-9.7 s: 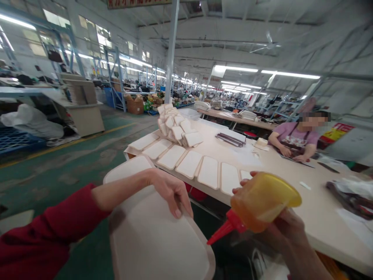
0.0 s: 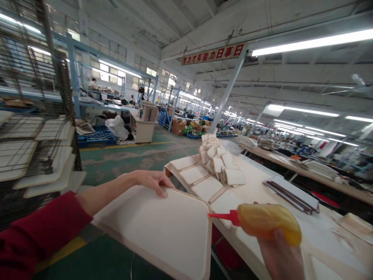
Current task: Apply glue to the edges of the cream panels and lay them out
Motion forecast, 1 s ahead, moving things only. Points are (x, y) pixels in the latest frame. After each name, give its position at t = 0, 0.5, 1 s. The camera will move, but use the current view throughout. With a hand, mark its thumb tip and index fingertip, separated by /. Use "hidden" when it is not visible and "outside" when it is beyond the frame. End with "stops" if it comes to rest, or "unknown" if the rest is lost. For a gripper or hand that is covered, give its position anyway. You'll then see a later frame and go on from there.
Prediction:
glue squeeze bottle with red nozzle: (265, 222) (278, 234) (281, 247)
wide cream panel: (160, 226) (168, 232) (165, 229)
left hand: (170, 201)/(174, 201) (175, 207)/(179, 204) (172, 205)/(178, 202)
right hand: (275, 225)/(274, 205) (289, 242)/(279, 217) (297, 255)/(279, 222)

